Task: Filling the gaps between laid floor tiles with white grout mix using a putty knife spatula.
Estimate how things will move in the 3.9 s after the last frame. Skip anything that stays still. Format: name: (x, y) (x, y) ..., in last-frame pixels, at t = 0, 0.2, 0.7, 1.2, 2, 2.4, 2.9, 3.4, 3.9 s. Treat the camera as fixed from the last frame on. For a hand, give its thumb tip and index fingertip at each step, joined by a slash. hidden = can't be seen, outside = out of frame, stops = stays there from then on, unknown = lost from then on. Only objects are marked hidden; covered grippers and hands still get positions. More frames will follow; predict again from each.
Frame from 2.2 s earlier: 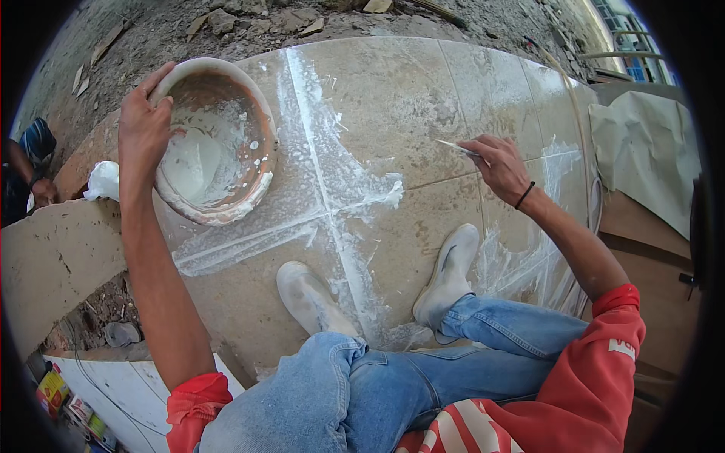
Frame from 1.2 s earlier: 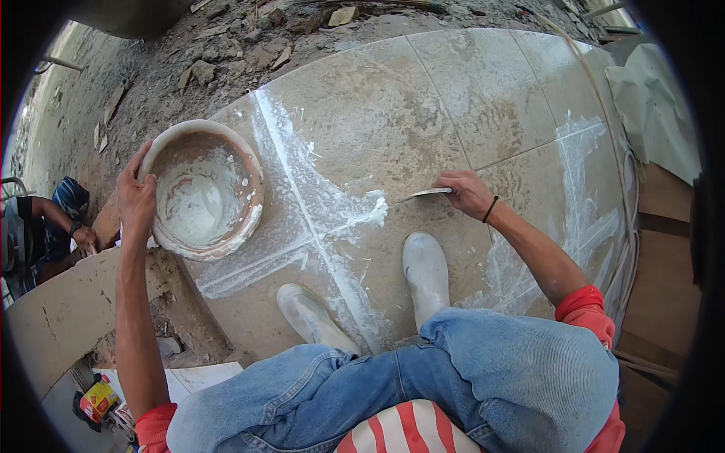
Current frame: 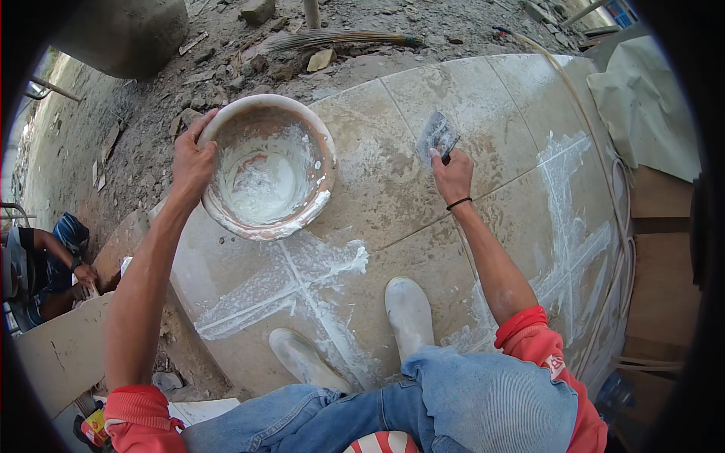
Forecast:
round plastic grout basin: (266, 166) (274, 170) (279, 168) (274, 159) (270, 177) (206, 187) (218, 166) (227, 162) (216, 173)
flat putty knife spatula: (438, 138) (418, 137) (275, 175) (260, 153) (275, 181) (210, 201) (218, 187) (227, 185) (216, 194)
stick hand broom: (346, 37) (346, 37) (346, 37) (346, 37) (365, 7) (427, 195) (430, 205) (458, 137) (392, 173)
left hand: (212, 145)/(217, 111) (224, 142)/(230, 109) (221, 151)/(223, 118) (223, 166)/(224, 129) (211, 180)/(208, 147) (141, 180)/(138, 146) (154, 170)/(150, 139) (162, 165)/(158, 133) (158, 177)/(153, 146)
right hand: (435, 151)/(441, 159) (414, 159)/(417, 159) (389, 75)/(392, 61) (350, 31)/(344, 21) (390, 20)/outside (436, 207)/(440, 191) (463, 261)/(472, 236) (478, 171)/(485, 152) (432, 218)/(420, 188)

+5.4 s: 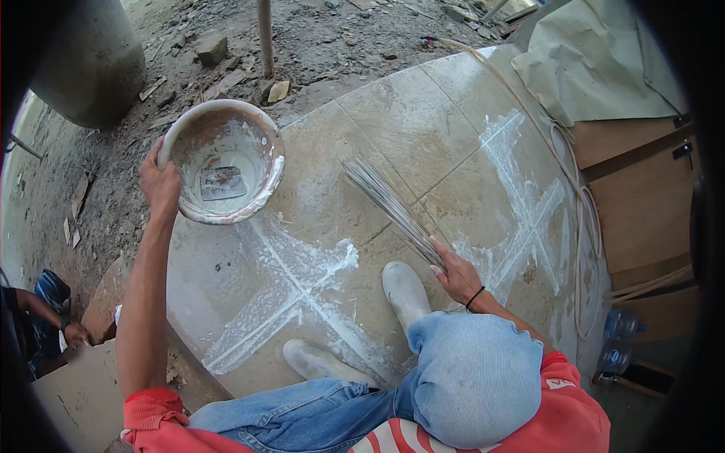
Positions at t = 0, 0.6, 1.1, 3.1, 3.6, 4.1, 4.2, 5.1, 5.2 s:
round plastic grout basin: (222, 162) (192, 197) (188, 236) (170, 260) (171, 268) (166, 257) stops
flat putty knife spatula: (222, 182) (196, 219) (196, 252) (187, 258) (188, 263) (183, 257) stops
stick hand broom: (397, 215) (409, 109) (355, 186) stops
dirty yellowish sponge: (278, 92) (278, 92) (278, 92) (395, 158) (340, 77) (493, 169) (487, 171) (478, 171) (469, 187)
left hand: (166, 164)/(161, 137) (135, 204)/(128, 175) (140, 243)/(130, 218) (136, 238)/(123, 241) (135, 241)/(124, 244) (133, 232)/(123, 235) stops
right hand: (436, 269)/(434, 237) (418, 129)/(422, 106) (359, 150)/(361, 139) (404, 165)/(399, 156) (344, 84)/(346, 75) (490, 176)/(493, 169) (485, 179)/(488, 172) (466, 182)/(469, 176) (464, 194)/(467, 188)

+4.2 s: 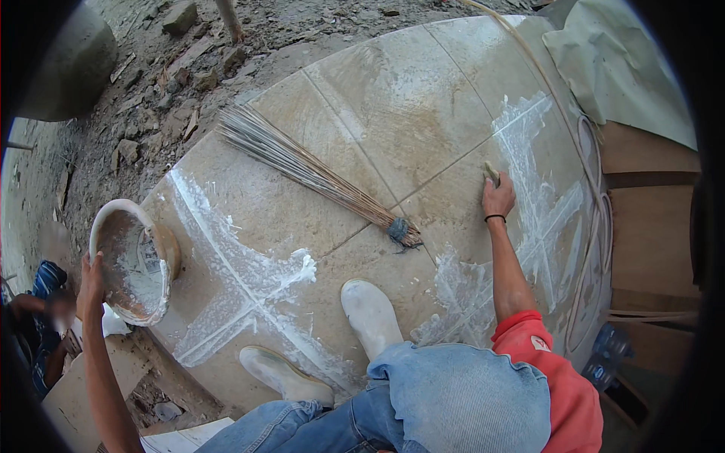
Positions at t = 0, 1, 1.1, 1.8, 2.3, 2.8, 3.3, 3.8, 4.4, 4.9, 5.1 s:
stick hand broom: (319, 178) (319, 178) (319, 178) (319, 178) (228, 190) (220, 211) (224, 216) (218, 229) (209, 223) (202, 243) (200, 243)
dirty yellowish sponge: (492, 173) (480, 180) (464, 197) (460, 240) (324, 87) (339, 259) (396, 232) (304, 69) (310, 191) (379, 34) (373, 49)
left hand: (98, 253)/(93, 251) (102, 250)/(94, 244) (99, 247)/(91, 244) (357, 206)/(375, 193) (253, 247)/(258, 238) (242, 280)/(239, 279) (244, 282)/(240, 283) (238, 292)/(234, 295) (233, 282)/(230, 285) (224, 304)/(228, 303) (226, 307)/(228, 307)
right hand: (487, 179)/(494, 171) (459, 186)/(466, 178) (455, 199)/(461, 191) (464, 243)/(465, 231) (337, 94)/(330, 85) (363, 242)/(349, 243) (413, 218)/(401, 213) (315, 69)/(306, 64) (341, 178)/(331, 179) (379, 40)/(386, 31) (380, 54)/(380, 47)

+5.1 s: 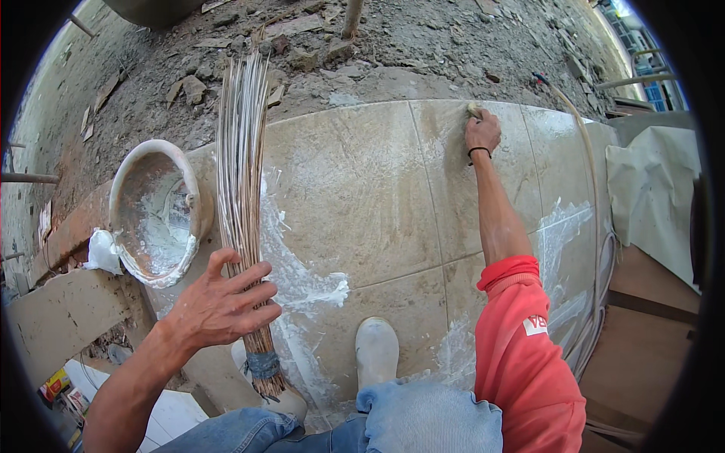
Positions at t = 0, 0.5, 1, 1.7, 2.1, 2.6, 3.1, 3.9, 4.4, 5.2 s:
round plastic grout basin: (159, 213) (159, 213) (159, 213) (159, 213) (159, 213) (159, 213) (156, 208) (158, 203) (165, 196) (157, 203)
stick hand broom: (244, 226) (252, 213) (331, 196) (393, 142) (539, 185) (447, 185) (451, 150) (485, 172) (463, 222) (540, 221)
dirty yellowish sponge: (475, 111) (344, 143) (310, 44) stops
left hand: (261, 310)/(264, 311) (272, 302)/(276, 301) (342, 284)/(373, 274) (281, 313)/(310, 304) (232, 316)/(253, 299) (197, 253)/(217, 234) (118, 240)/(98, 215) (143, 251)/(140, 257) (138, 249)/(141, 254) (131, 254)/(137, 260)
right hand: (475, 117)/(478, 110) (353, 141)/(353, 128) (329, 333)/(360, 242) (404, 191)/(435, 157) (509, 196)/(528, 178) (449, 235)/(467, 207) (470, 216)/(480, 182) (486, 223)/(504, 199) (464, 290)/(478, 261) (507, 252)/(526, 238)

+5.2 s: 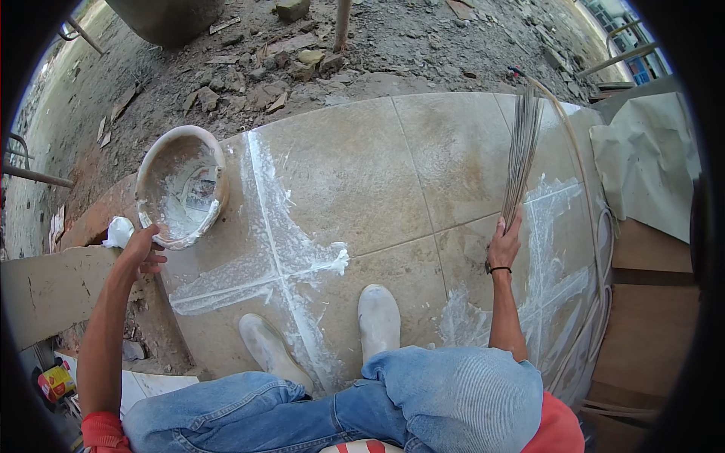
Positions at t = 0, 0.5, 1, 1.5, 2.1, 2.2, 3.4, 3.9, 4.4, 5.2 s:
round plastic grout basin: (181, 188) (185, 184) (184, 183) (185, 175) (215, 161) (221, 162) (295, 185) (325, 175) (336, 175) (322, 169)
flat putty knife spatula: (201, 194) (201, 192) (197, 192) (200, 184) (207, 166) (211, 168) (312, 145) (323, 150) (484, 211) (461, 227)
stick hand broom: (518, 176) (436, 168) (498, 255) (422, 222) (383, 203) stops
left hand: (156, 225)/(159, 236) (152, 218)/(158, 231) (154, 216)/(158, 226) (148, 202)/(149, 204) (183, 176)/(181, 160) (193, 173)/(190, 156) (280, 184)/(276, 163) (281, 185)/(276, 163) (264, 189)/(260, 175) (254, 187)/(249, 174)
right hand: (500, 221)/(516, 208) (411, 230)/(436, 208) (458, 320)/(483, 303) (416, 288)/(438, 262) (402, 212)/(410, 199) (374, 194)/(378, 182) (326, 156)/(329, 147) (327, 152)/(325, 154) (480, 216)/(478, 216) (468, 236)/(468, 233)

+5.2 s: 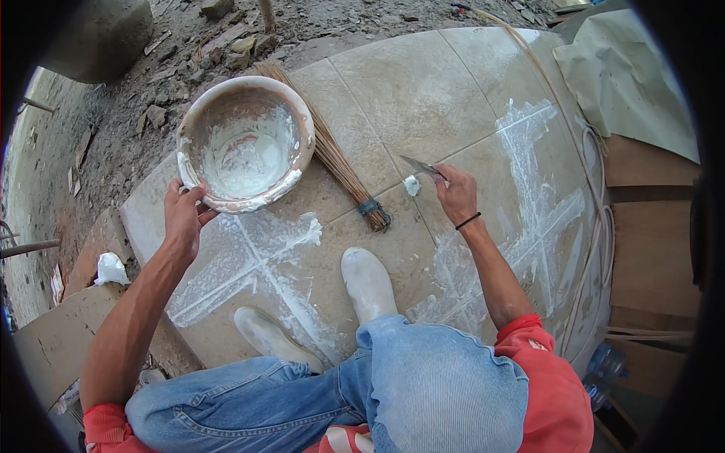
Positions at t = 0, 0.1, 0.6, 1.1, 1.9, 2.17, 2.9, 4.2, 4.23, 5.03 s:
flat putty knife spatula: (420, 166) (407, 175) (419, 209) (424, 231) (435, 178) (427, 236) (444, 227) (440, 245) (442, 245) (444, 239)
right hand: (434, 175)/(433, 172) (431, 180)/(427, 176) (440, 209)/(435, 202) (446, 232)/(439, 226) (451, 190)/(445, 181) (443, 243)/(436, 235) (447, 235)/(452, 234) (449, 260)/(452, 255) (449, 260)/(452, 256) (444, 251)/(448, 250)

